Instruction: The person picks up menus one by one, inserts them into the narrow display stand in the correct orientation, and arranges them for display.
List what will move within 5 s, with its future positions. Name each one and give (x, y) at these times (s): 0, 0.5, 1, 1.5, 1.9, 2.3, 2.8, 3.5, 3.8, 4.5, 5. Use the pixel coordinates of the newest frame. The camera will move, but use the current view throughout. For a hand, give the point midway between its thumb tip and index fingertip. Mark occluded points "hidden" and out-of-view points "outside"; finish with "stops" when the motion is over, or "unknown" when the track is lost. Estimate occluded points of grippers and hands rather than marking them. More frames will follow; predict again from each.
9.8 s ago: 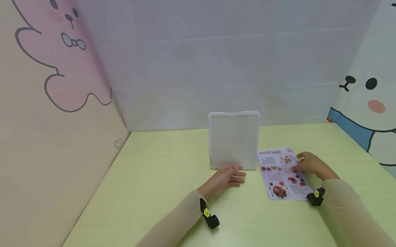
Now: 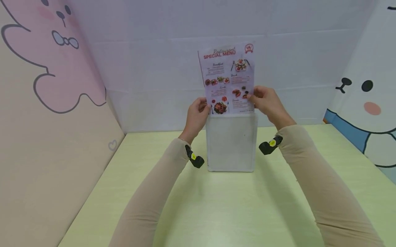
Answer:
printed restaurant menu sheet: (230, 80) (230, 80) (230, 80) (233, 82) (233, 82) (234, 83) (231, 86) (231, 87) stops

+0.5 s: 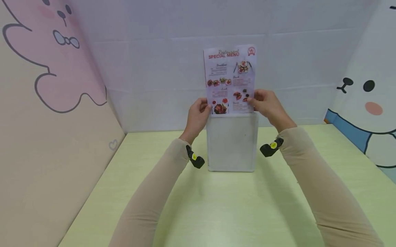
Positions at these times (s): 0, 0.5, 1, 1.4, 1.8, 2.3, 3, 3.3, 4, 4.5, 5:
printed restaurant menu sheet: (231, 82) (232, 83) (234, 84) (234, 84) (235, 85) (232, 88) (232, 89) (232, 89) (232, 92) stops

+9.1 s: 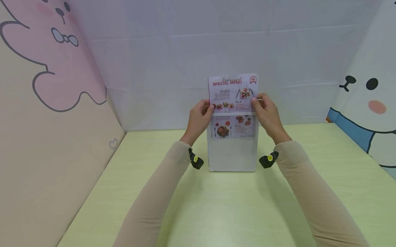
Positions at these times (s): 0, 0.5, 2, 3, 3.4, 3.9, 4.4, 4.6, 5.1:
printed restaurant menu sheet: (234, 106) (234, 108) (233, 110) (233, 111) (234, 113) (234, 114) stops

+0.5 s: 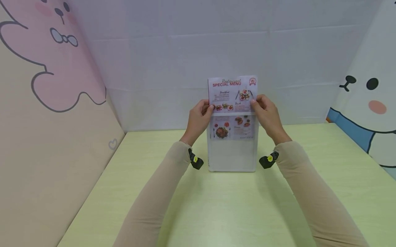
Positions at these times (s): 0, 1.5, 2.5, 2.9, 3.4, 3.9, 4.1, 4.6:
printed restaurant menu sheet: (233, 108) (233, 110) (233, 112) (233, 113) (233, 114) stops

